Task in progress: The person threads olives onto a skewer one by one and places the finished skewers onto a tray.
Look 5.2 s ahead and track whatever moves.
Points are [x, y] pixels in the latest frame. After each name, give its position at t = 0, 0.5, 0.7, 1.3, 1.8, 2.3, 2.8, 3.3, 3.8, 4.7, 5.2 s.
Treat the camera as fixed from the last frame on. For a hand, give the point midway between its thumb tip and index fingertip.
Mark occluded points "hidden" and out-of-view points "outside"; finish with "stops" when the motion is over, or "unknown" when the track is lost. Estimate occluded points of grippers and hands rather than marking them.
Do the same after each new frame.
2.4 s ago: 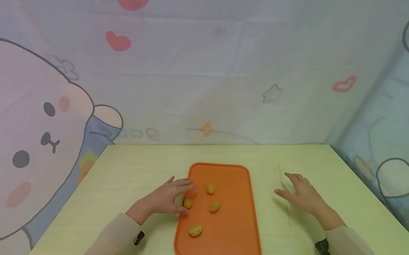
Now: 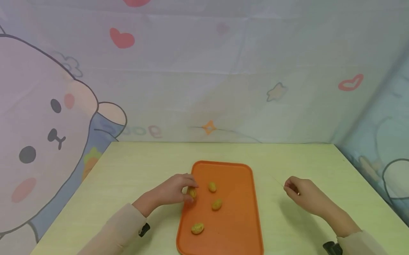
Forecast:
thin wooden skewer: [280, 185] [252, 193] [246, 201] [242, 211] [240, 211] [239, 212] [236, 211] [235, 210] [234, 210] [230, 209] [228, 208]
yellow-green olive: [192, 192] [189, 193] [190, 195] [195, 203] [198, 203] [200, 204] [201, 204] [203, 203] [206, 204] [212, 205] [214, 206]
left hand: [196, 190] [196, 191] [196, 194] [201, 204] [204, 204] [206, 204] [207, 206] [209, 205] [212, 206] [216, 208] [219, 208]
right hand: [277, 186] [270, 199] [267, 205] [261, 211] [259, 213] [257, 214] [255, 214] [254, 213] [250, 211] [247, 210] [245, 209]

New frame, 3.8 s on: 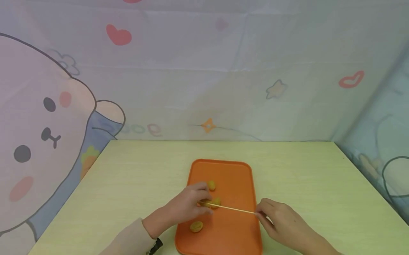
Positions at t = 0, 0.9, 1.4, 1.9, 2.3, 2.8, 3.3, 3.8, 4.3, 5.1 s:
thin wooden skewer: [233, 209] [229, 208] [226, 207] [223, 207] [221, 208] [218, 208] [216, 209] [216, 211] [216, 204] [243, 190]
yellow-green olive: [205, 203] [211, 204] [213, 205] [218, 206] [221, 207] [223, 209] [228, 212] [231, 214] [231, 207] [259, 195]
left hand: [211, 205] [215, 206] [218, 207] [222, 208] [224, 209] [227, 211] [230, 213] [234, 215] [233, 209] [206, 204]
right hand: [248, 210] [246, 209] [244, 208] [241, 209] [238, 209] [236, 210] [234, 211] [233, 213] [234, 206] [260, 196]

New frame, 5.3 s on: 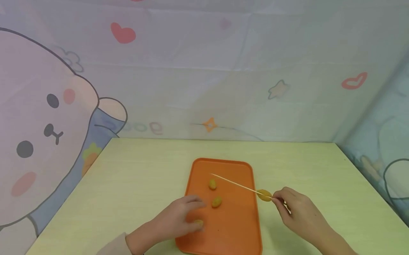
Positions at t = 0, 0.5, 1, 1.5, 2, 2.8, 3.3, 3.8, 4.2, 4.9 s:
thin wooden skewer: [249, 189] [255, 192] [255, 195] [254, 197] [250, 201] [243, 209] [242, 212] [242, 213] [241, 213] [237, 212]
yellow-green olive: [265, 195] [270, 199] [270, 202] [270, 204] [266, 206] [261, 212] [260, 214] [260, 216] [259, 215] [256, 215]
yellow-green olive: [198, 224] [197, 224] [198, 224] [198, 214] [193, 199] [195, 201] [198, 205] [200, 207] [202, 208] [204, 207]
left hand: [204, 210] [200, 224] [200, 223] [200, 211] [196, 197] [197, 199] [202, 203] [204, 206] stops
right hand: [266, 197] [272, 200] [272, 203] [272, 205] [269, 208] [265, 211] [264, 213] [263, 214] [262, 213] [258, 213]

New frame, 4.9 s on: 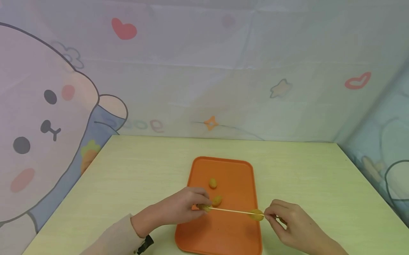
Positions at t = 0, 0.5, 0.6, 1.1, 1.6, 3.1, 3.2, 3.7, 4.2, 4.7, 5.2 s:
thin wooden skewer: [238, 212] [234, 212] [234, 212] [232, 211] [230, 210] [226, 212] [225, 212] [225, 214] [225, 214] [232, 203] [245, 203]
yellow-green olive: [256, 215] [253, 214] [253, 214] [250, 214] [247, 213] [241, 215] [241, 215] [240, 216] [241, 216] [248, 207] [263, 208]
yellow-green olive: [204, 207] [207, 208] [208, 208] [210, 209] [212, 208] [220, 212] [220, 212] [224, 214] [225, 213] [231, 203] [245, 202]
left hand: [207, 206] [208, 207] [209, 207] [212, 207] [213, 207] [221, 210] [222, 210] [224, 212] [225, 213] [226, 192] [217, 172]
right hand: [259, 213] [256, 213] [256, 213] [252, 212] [250, 212] [244, 212] [243, 212] [243, 214] [245, 214] [252, 207] [266, 207]

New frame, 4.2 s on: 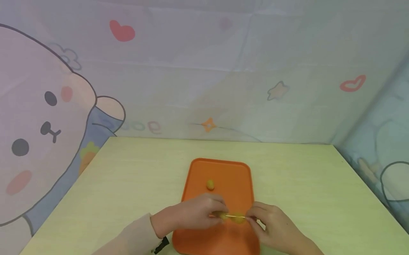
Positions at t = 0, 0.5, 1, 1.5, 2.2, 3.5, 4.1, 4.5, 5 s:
thin wooden skewer: [222, 215] [229, 204] [243, 204] [252, 206] [255, 204] [252, 202] [243, 209] [242, 212] [242, 213]
yellow-green olive: [238, 217] [245, 208] [260, 209] [269, 212] [273, 211] [269, 208] [261, 214] [260, 216] [260, 217]
yellow-green olive: [222, 215] [228, 204] [242, 203] [252, 206] [256, 204] [252, 202] [244, 209] [243, 212] [243, 213]
yellow-green olive: [210, 185] [210, 185] [210, 185] [210, 185] [215, 183] [201, 187] [198, 201] [199, 204] [203, 206]
left hand: [223, 214] [223, 193] [215, 174] [211, 181] [214, 182] [204, 187] [202, 200] [203, 203] [207, 206]
right hand: [242, 215] [249, 207] [263, 208] [272, 212] [276, 212] [270, 207] [263, 212] [263, 215] [263, 216]

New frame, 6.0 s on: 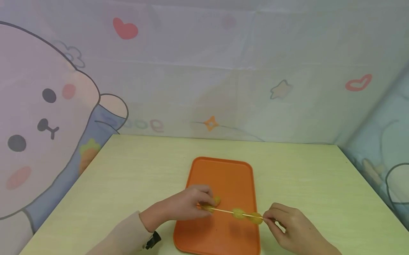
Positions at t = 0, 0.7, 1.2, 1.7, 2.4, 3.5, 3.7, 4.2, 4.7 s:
thin wooden skewer: [237, 213] [234, 213] [233, 212] [233, 212] [240, 204] [256, 203] stops
yellow-green olive: [255, 217] [252, 218] [251, 217] [251, 217] [258, 211] [273, 210] stops
yellow-green olive: [238, 213] [235, 213] [234, 212] [234, 212] [241, 205] [257, 204] stops
yellow-green olive: [208, 208] [214, 208] [217, 208] [219, 209] [225, 202] [243, 199] stops
yellow-green olive: [217, 200] [217, 200] [217, 200] [217, 200] [217, 200] [217, 200] [216, 200] [214, 195] [205, 190]
left hand: [213, 208] [217, 209] [220, 209] [222, 210] [223, 200] [217, 199] [216, 200] [215, 194] [207, 188]
right hand: [257, 216] [253, 215] [253, 215] [253, 215] [260, 209] [276, 210] [276, 210] stops

